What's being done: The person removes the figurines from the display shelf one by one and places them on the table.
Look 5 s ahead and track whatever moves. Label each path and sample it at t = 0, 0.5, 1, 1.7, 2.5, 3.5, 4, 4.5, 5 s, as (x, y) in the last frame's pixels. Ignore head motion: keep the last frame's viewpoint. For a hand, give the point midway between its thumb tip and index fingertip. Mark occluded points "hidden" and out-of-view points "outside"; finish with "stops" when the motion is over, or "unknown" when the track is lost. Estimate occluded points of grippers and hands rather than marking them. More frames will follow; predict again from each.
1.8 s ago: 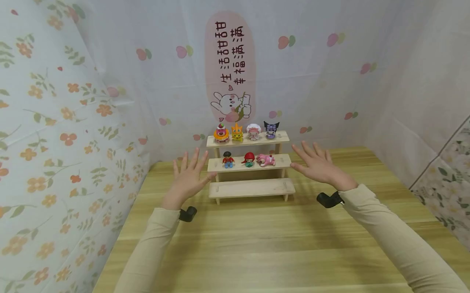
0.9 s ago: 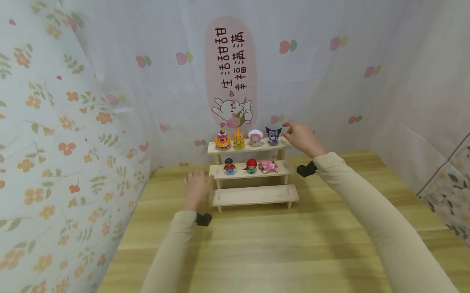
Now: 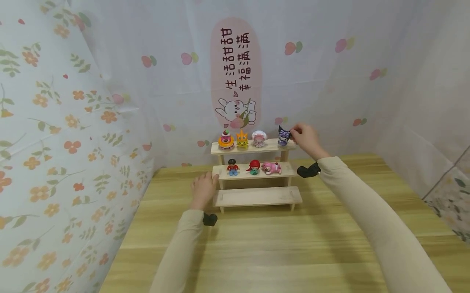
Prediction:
purple figurine with black ears: (283, 137) (312, 170) (310, 196) (308, 200) stops
white and pink sheep figurine: (259, 138) (259, 138) (259, 138) (259, 138) (259, 138) (264, 141) (291, 146) (320, 170) (328, 196)
right hand: (295, 132) (322, 164) (319, 192) (316, 194) (273, 141) (267, 137) (295, 144) (323, 169) (332, 192)

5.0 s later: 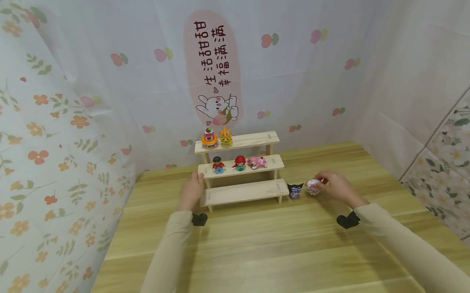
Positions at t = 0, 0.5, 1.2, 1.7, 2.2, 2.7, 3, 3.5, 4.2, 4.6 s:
right hand: (317, 183) (315, 187) (309, 176) (288, 163) (265, 150) (249, 141) (242, 137) (228, 130) stops

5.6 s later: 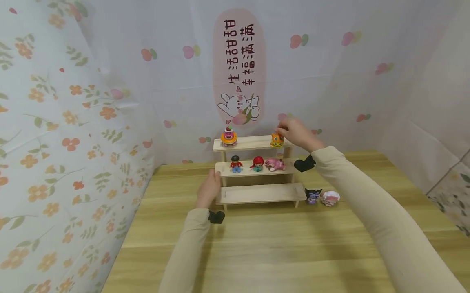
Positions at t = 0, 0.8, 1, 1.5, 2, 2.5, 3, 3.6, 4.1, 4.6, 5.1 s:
yellow and orange fox figurine: (277, 139) (317, 157) (327, 160) (349, 179) (350, 195) stops
right hand: (280, 133) (318, 150) (327, 154) (348, 174) (350, 189) (349, 188) (340, 175) (315, 161) (289, 147) (269, 139) (251, 133)

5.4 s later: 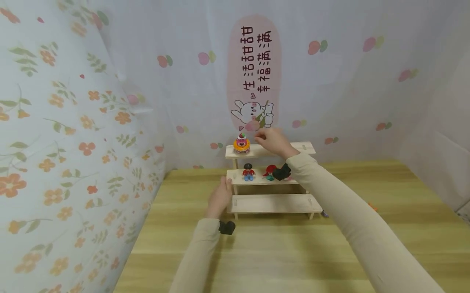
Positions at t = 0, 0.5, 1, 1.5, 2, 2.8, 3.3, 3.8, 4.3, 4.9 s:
pink bear figurine with orange ring: (242, 144) (242, 144) (241, 145) (243, 146) (261, 147) (300, 153) (327, 162) (357, 177) (381, 192) (390, 211)
right hand: (257, 140) (245, 135) (243, 136) (245, 137) (263, 139) (303, 144) (332, 153) (362, 169) (386, 183) (396, 203)

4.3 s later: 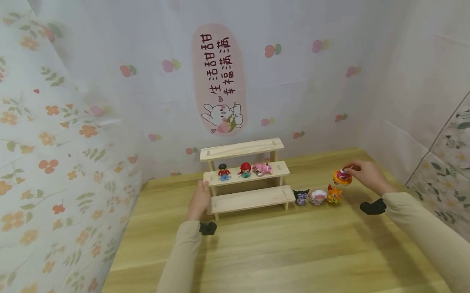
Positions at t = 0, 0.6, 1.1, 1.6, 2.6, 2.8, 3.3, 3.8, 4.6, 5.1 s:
pink bear figurine with orange ring: (342, 177) (352, 194) stops
right hand: (346, 169) (356, 187) (356, 188) (356, 186) (328, 170) (319, 167) (300, 162) (278, 159) (267, 164) (268, 164)

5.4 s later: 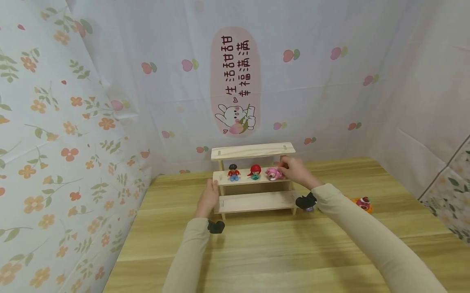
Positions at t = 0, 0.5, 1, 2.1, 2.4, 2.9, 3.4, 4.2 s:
pink animal figurine: (274, 173) (282, 181) (291, 187) (308, 217) (307, 217) (306, 218) stops
right hand: (282, 170) (291, 177) (299, 184) (317, 213) (315, 214) (313, 215) (309, 204) (283, 177)

